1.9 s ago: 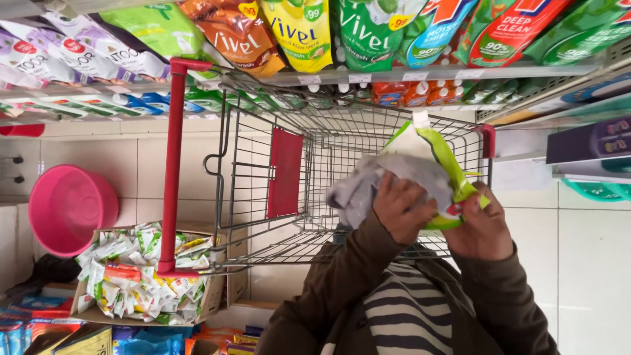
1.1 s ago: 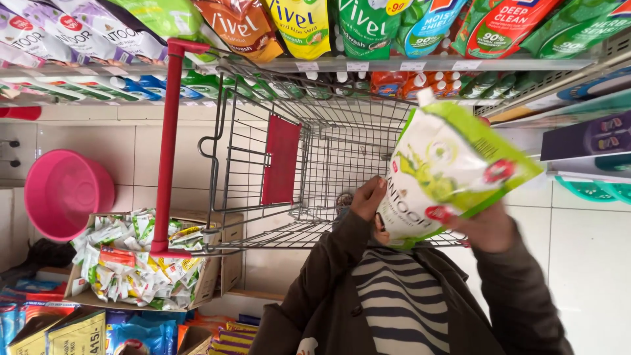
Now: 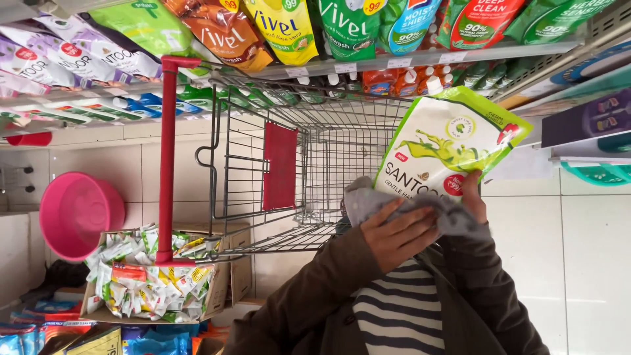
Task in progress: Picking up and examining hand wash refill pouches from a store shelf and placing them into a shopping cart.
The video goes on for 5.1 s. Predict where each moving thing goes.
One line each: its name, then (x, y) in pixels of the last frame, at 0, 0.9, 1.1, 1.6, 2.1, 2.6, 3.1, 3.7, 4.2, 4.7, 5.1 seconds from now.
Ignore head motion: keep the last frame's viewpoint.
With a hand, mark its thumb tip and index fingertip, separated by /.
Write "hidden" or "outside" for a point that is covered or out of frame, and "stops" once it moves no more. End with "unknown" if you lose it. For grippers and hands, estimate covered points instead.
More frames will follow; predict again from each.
green and white Santoor hand wash pouch: (444, 153) (447, 169) (444, 171) (446, 175) (438, 177) (421, 208) (429, 211) (488, 190) (487, 180) stops
grey cloth: (409, 210) (351, 212) (347, 215) (371, 192) (399, 166) (432, 135) (397, 187) (356, 246) (368, 245) stops
left hand: (415, 243)/(435, 228) (343, 230)/(347, 220) (397, 241)/(393, 234) (386, 197)/(385, 171) (370, 195)/(378, 208) (334, 163)/(397, 165) (370, 166)/(414, 182) (366, 193)/(417, 232) (376, 205)/(382, 197) (364, 194)/(398, 203) (363, 202)/(384, 209)
right hand: (482, 168)/(442, 156) (499, 174)/(460, 156) (486, 177)/(452, 161) (494, 182)/(460, 163) (479, 177)/(460, 166) (447, 210)/(444, 202) (455, 214)/(444, 218) (509, 196)/(504, 171) (509, 197)/(514, 176) (523, 203)/(510, 177) (522, 204)/(513, 180)

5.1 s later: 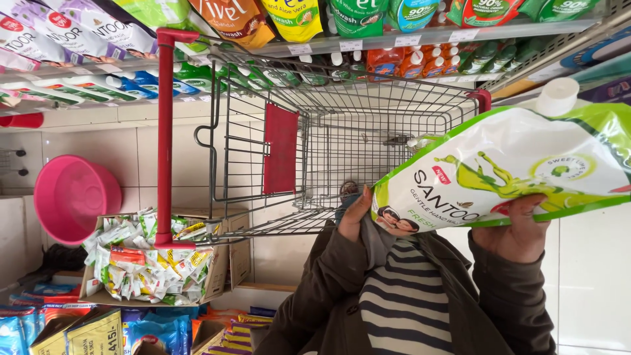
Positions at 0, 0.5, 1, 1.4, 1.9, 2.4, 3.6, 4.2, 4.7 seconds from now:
green and white Santoor hand wash pouch: (498, 170) (504, 160) (502, 153) (514, 156) (504, 169) (523, 155) (520, 63) outside outside
grey cloth: (375, 240) (389, 236) (381, 238) (370, 219) (378, 165) stops
left hand: (368, 191)/(389, 197) (383, 194)/(409, 189) (385, 197)/(399, 205) (369, 183)/(365, 176) (387, 188)/(404, 196) (392, 209)/(389, 205) (449, 143)/(451, 109) outside outside
right hand: (536, 190)/(526, 166) (528, 186)/(517, 164) (533, 182)/(520, 158) (570, 179)/(545, 156) (529, 183)/(523, 158) (562, 164)/(545, 132) (458, 164)/(498, 95) outside outside

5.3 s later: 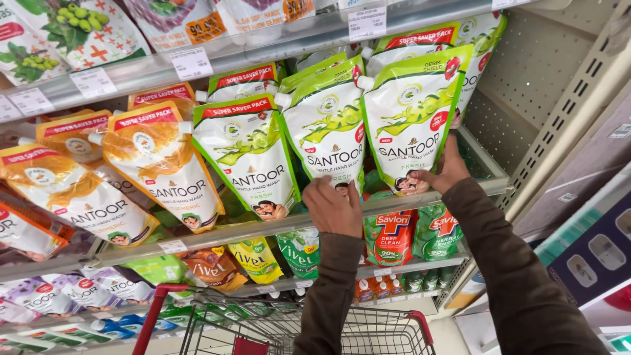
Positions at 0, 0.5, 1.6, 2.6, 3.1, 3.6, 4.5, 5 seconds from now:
grey cloth: outside outside outside outside outside (311, 344) outside (273, 354)
green and white Santoor hand wash pouch: hidden hidden outside outside outside outside outside (345, 353)
left hand: (354, 183)/(329, 174) (362, 186)/(303, 166) (336, 342)/(313, 318) outside outside outside/(335, 341) outside outside
right hand: (412, 174)/(430, 135) (364, 198)/(379, 167) outside/(389, 335) outside outside outside outside outside

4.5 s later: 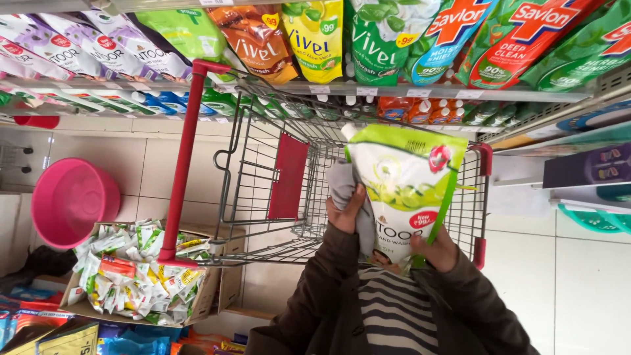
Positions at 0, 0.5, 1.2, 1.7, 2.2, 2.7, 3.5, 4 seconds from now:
grey cloth: (350, 197) (351, 165) (328, 206) (336, 195) (345, 170) (385, 212) (334, 184) (397, 246)
green and white Santoor hand wash pouch: (404, 192) (401, 179) (393, 173) (389, 178) (429, 176) (441, 164) (422, 173) (444, 162)
left hand: (362, 192)/(363, 187) (360, 199)/(336, 168) (331, 226)/(324, 209) (328, 194)/(331, 179) (369, 214)/(363, 179) (397, 241)/(400, 230) (332, 201)/(333, 179) (397, 268)/(404, 266)
right hand: (413, 237)/(411, 213) (418, 203)/(392, 195) (422, 193)/(396, 171) (427, 197)/(402, 173) (451, 200)/(422, 181) (461, 193)/(426, 173) (450, 196)/(419, 175) (471, 198)/(442, 187)

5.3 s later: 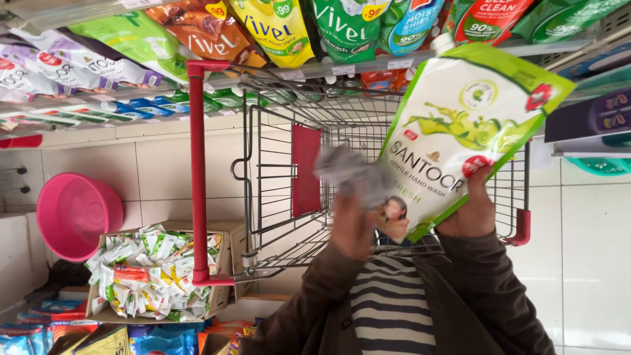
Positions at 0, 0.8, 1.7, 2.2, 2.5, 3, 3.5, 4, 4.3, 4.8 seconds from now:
grey cloth: (353, 176) (380, 193) (386, 239) (390, 261) (372, 226) (403, 190) (390, 209) (347, 187) stops
green and white Santoor hand wash pouch: (461, 136) (477, 153) (450, 174) (501, 133) (515, 134) (514, 137) (520, 138) (439, 159) (427, 177) (423, 187)
left hand: (374, 202)/(379, 185) (361, 168)/(382, 156) (394, 196)/(409, 195) (396, 232)/(411, 230) (379, 200)/(388, 200) (400, 193)/(405, 173) (396, 208)/(401, 190) (415, 200)/(411, 166) (416, 206)/(405, 176) (416, 207)/(404, 181)
right hand: (488, 163)/(445, 137) (529, 161)/(480, 134) (487, 186)/(465, 184) (548, 164)/(503, 132) (564, 167)/(516, 134) (564, 171)/(519, 135) (570, 169)/(527, 136) (477, 164)/(445, 152) (422, 208)/(429, 179) (420, 223)/(435, 190)

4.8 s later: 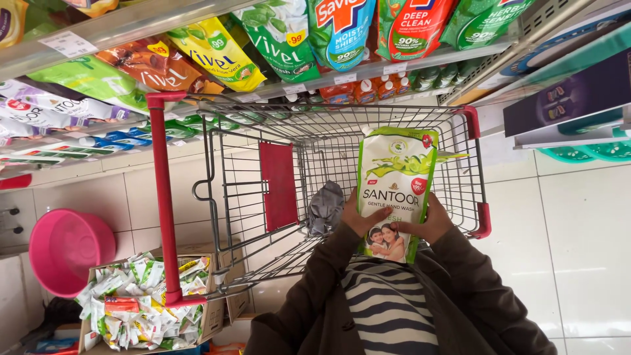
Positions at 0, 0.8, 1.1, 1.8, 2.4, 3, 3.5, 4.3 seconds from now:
green and white Santoor hand wash pouch: (394, 192) outside outside outside outside outside hidden hidden
green and white Santoor hand wash pouch: hidden (403, 208) (403, 208) (403, 208) (403, 208) (403, 208) (403, 208) (399, 194)
left hand: (389, 212)/(376, 188) (540, 5)/outside outside outside outside outside (504, 55)/(520, 14) (330, 223)/(314, 215)
right hand: (394, 227)/(407, 194) (548, 25)/outside outside outside outside outside outside (417, 202)/(416, 201)

